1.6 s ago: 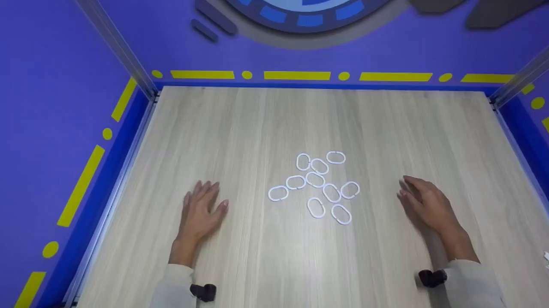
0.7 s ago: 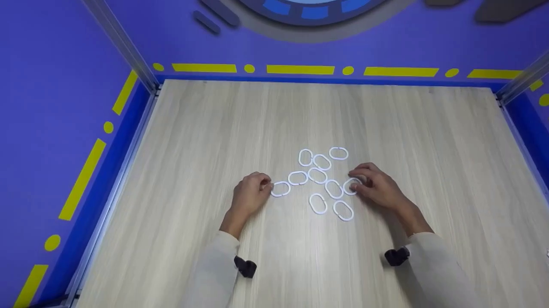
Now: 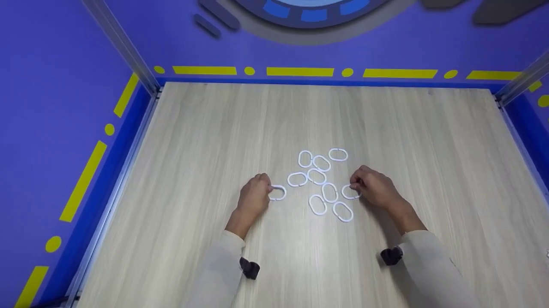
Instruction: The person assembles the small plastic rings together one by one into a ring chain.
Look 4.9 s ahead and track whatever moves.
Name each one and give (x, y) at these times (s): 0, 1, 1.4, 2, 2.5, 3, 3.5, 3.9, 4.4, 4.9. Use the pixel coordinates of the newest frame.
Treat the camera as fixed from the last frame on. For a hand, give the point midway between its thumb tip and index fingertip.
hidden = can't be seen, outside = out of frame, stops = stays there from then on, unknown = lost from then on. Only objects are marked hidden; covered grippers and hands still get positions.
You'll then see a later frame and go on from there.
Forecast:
white plastic ring: (277, 192) (279, 191) (291, 192) (302, 198) (303, 205) (301, 207) (296, 213) (279, 214) stops
white plastic ring: (351, 192) (348, 189) (331, 192) (309, 196) (311, 196) (310, 193) (307, 197) (292, 201) stops
left hand: (273, 191) (277, 191) (288, 193) (299, 200) (304, 203) (309, 205) (304, 206) (290, 207) stops
right hand: (354, 189) (353, 189) (330, 195) (318, 201) (318, 199) (316, 200) (315, 205) (336, 194) (354, 200) (350, 209)

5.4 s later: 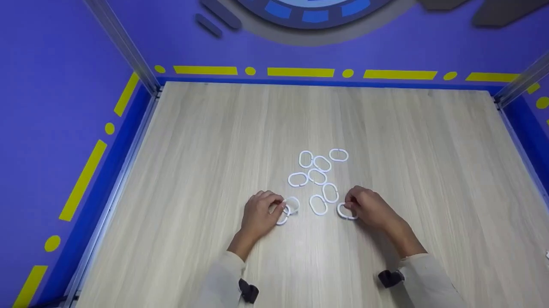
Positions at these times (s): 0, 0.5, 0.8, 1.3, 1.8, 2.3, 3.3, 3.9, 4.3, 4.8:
white plastic ring: (282, 216) (280, 219) (280, 219) (279, 219) (279, 219) (279, 219) (279, 220) (277, 218) (279, 217) (271, 214)
white plastic ring: (347, 210) (347, 206) (338, 205) (311, 200) (294, 196) (293, 198) (294, 199) (296, 203) (305, 206) (304, 213)
right hand: (349, 209) (348, 204) (342, 205) (318, 200) (301, 196) (301, 198) (303, 198) (302, 201) (309, 203) (308, 211)

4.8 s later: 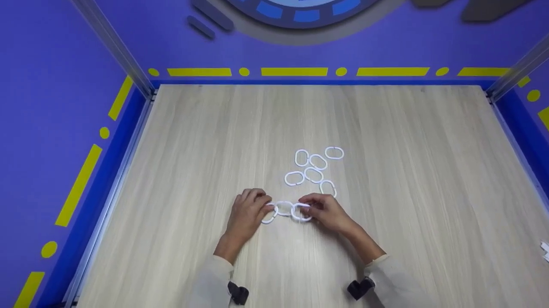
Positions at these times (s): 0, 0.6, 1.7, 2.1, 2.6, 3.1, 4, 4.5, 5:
white plastic ring: (301, 211) (296, 201) (301, 201) (302, 201) (294, 198) stops
white plastic ring: hidden hidden hidden (313, 189) (315, 191) (312, 192) (303, 206) (304, 207) (307, 200)
left hand: (276, 206) (284, 198) (299, 207) (299, 208) (293, 205) stops
right hand: (305, 209) (301, 198) (306, 195) (317, 189) (318, 196) (318, 196) (305, 202) (303, 200) (309, 194)

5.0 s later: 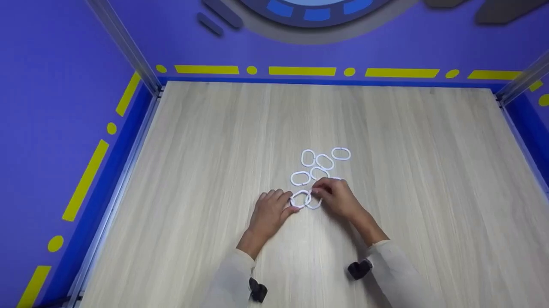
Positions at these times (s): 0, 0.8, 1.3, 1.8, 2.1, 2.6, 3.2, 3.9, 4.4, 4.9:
white plastic ring: (338, 186) (338, 186) (338, 186) (339, 187) (338, 186) (329, 195) (318, 204) (317, 204) (325, 202) (324, 203)
left hand: (299, 206) (304, 201) (308, 203) (308, 203) (308, 203) (307, 203) (308, 204) (308, 203) (306, 202) (322, 206)
right hand: (315, 194) (323, 207) (329, 201) (342, 193) (342, 192) (336, 192) (322, 198) (321, 197) (334, 199) (334, 202)

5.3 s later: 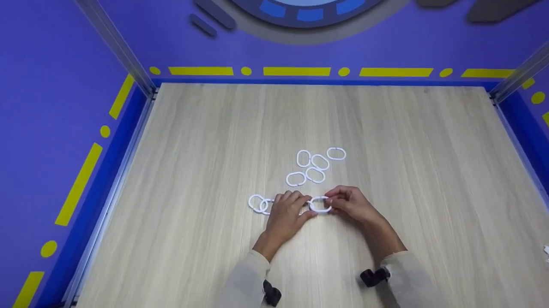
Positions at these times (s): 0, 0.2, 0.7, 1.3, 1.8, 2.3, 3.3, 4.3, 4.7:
white plastic ring: (315, 175) (315, 175) (314, 174) (322, 183) (325, 186) (324, 190) (335, 197) (335, 201) (337, 201)
left hand: (318, 209) (316, 209) (317, 210) (317, 210) (317, 212) (317, 211) (317, 209) (333, 207) (333, 210)
right hand: (330, 202) (331, 196) (325, 176) (329, 181) (331, 186) (330, 190) (335, 192) stops

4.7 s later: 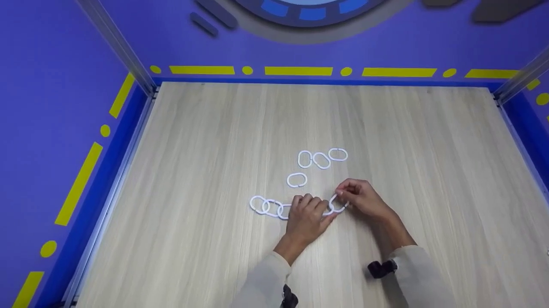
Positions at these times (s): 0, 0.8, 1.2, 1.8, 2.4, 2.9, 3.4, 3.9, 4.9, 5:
white plastic ring: (258, 204) (258, 205) (259, 204) (258, 204) (242, 208) (238, 207) stops
white plastic ring: (273, 208) (272, 208) (273, 208) (272, 207) (244, 202) stops
white plastic ring: (286, 211) (286, 211) (287, 212) (286, 212) (266, 203) (250, 195) stops
white plastic ring: (339, 203) (338, 206) (339, 209) (338, 209) (296, 192) (292, 187) (292, 188) (293, 193) hidden hidden
white plastic ring: (297, 180) (297, 180) (297, 180) (336, 173) (343, 174) (305, 190) (300, 186) (309, 185) (308, 192) (308, 192)
left hand: (334, 212) (336, 214) (336, 216) (335, 216) (297, 201) (292, 196) (292, 197) (293, 199) (306, 192) (305, 192)
right hand: (338, 197) (332, 193) (311, 183) (342, 184) (347, 186) (312, 193) (307, 193) (313, 183) (318, 179) (322, 171)

